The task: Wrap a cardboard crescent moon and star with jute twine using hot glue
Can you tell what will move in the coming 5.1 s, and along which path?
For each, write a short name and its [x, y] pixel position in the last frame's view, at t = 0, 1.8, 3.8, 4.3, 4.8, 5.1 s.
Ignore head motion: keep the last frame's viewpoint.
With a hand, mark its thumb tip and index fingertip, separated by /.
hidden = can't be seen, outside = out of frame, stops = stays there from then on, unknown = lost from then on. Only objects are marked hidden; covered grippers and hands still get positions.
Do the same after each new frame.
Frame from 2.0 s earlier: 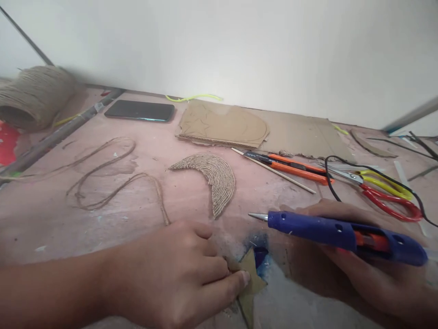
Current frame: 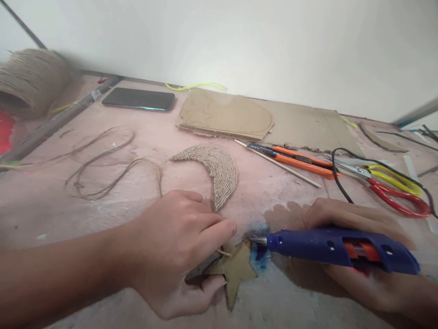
blue hot glue gun: [335, 247] [337, 256] [398, 285] [360, 224] [335, 184] [308, 179]
cardboard star: [235, 267] [241, 266] [258, 268] [253, 270] [241, 287] [238, 284]
left hand: [216, 263]/[217, 258] [225, 262]/[225, 255] [225, 252]/[231, 253] [232, 262]/[236, 265] [204, 283]/[218, 299] [199, 269]/[203, 284]
right hand: [310, 244]/[307, 241] [308, 259]/[304, 246] [357, 280]/[335, 238] unknown

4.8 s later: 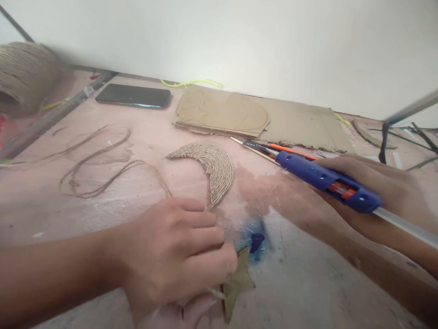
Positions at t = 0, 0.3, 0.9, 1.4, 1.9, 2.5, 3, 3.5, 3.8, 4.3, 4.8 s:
blue hot glue gun: [325, 180] [301, 176] [297, 204] stops
thin wooden stick: [267, 157] [267, 157] [267, 157] [270, 154] [271, 158] [409, 212] [351, 210] [316, 243] [287, 250] [312, 230] [311, 266]
jute twine strand: [134, 162] [133, 162] [120, 178] [111, 178] [108, 177] [118, 176] [130, 174] [128, 186] [131, 194] stops
left hand: [200, 276]/[213, 290] [195, 263]/[198, 276] [229, 271]/[215, 306] [235, 270]/[214, 284] [235, 283]/[210, 284] [234, 263]/[209, 281] [209, 257]/[206, 286] [230, 278]/[209, 306] [219, 270]/[205, 291] [214, 273]/[203, 295] [215, 275]/[200, 300]
right hand: [316, 192]/[309, 169] [308, 185]/[296, 164] [316, 187]/[302, 181] [273, 163]/[285, 162] [276, 164]/[284, 164] [352, 209]/[350, 178] [390, 271]/[343, 233] [284, 272]/[286, 296] [277, 267]/[272, 289] [399, 268]/[303, 251] [360, 275]/[333, 305]

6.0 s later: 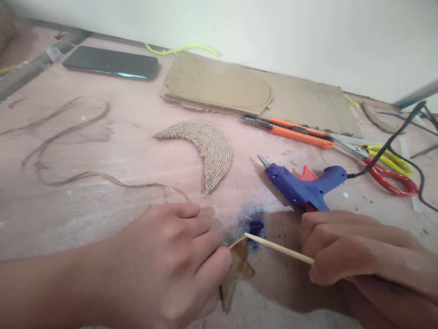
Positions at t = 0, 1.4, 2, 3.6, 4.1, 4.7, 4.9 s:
thin wooden stick: [311, 261] hidden [308, 264] [302, 241] [280, 249] stops
left hand: [221, 263]/[197, 285] [218, 262]/[205, 279] [216, 264]/[204, 282] [224, 253]/[206, 276] [228, 244]/[208, 266] [226, 238]/[203, 261] [226, 252]/[210, 274]

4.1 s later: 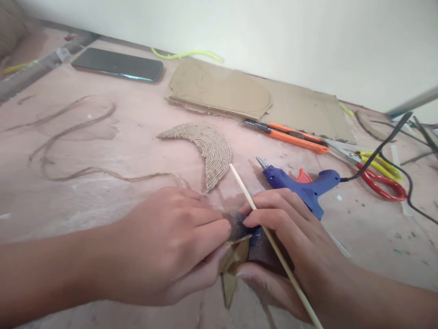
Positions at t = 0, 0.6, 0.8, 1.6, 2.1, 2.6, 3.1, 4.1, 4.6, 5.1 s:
cardboard star: [234, 260] [233, 260] [235, 261] [232, 267] [236, 266] [237, 261] [237, 258] [247, 259] [235, 249] [232, 223]
thin wooden stick: [275, 246] [275, 247] [275, 247] [280, 255] [281, 262] [278, 267] [284, 264] [296, 262] [308, 250] [256, 240]
jute twine strand: [113, 174] [114, 174] [114, 173] [113, 171] [111, 171] [112, 173] [108, 175] [109, 175] [104, 177] [99, 179]
left hand: [226, 240]/[206, 261] [225, 235]/[202, 256] [224, 247]/[208, 268] [223, 257]/[224, 264] [222, 255]/[220, 269] [226, 257]/[214, 275] [221, 257]/[211, 278] [218, 255]/[208, 275] [223, 231]/[218, 245] [230, 222]/[227, 211]
right hand: [239, 259]/[244, 233] [238, 263]/[245, 233] [237, 264]/[245, 234] [267, 249]/[259, 262] [268, 263]/[257, 270] [264, 271]/[261, 282] [271, 255]/[260, 270] [270, 267]/[269, 269] [287, 234]/[268, 234] unknown

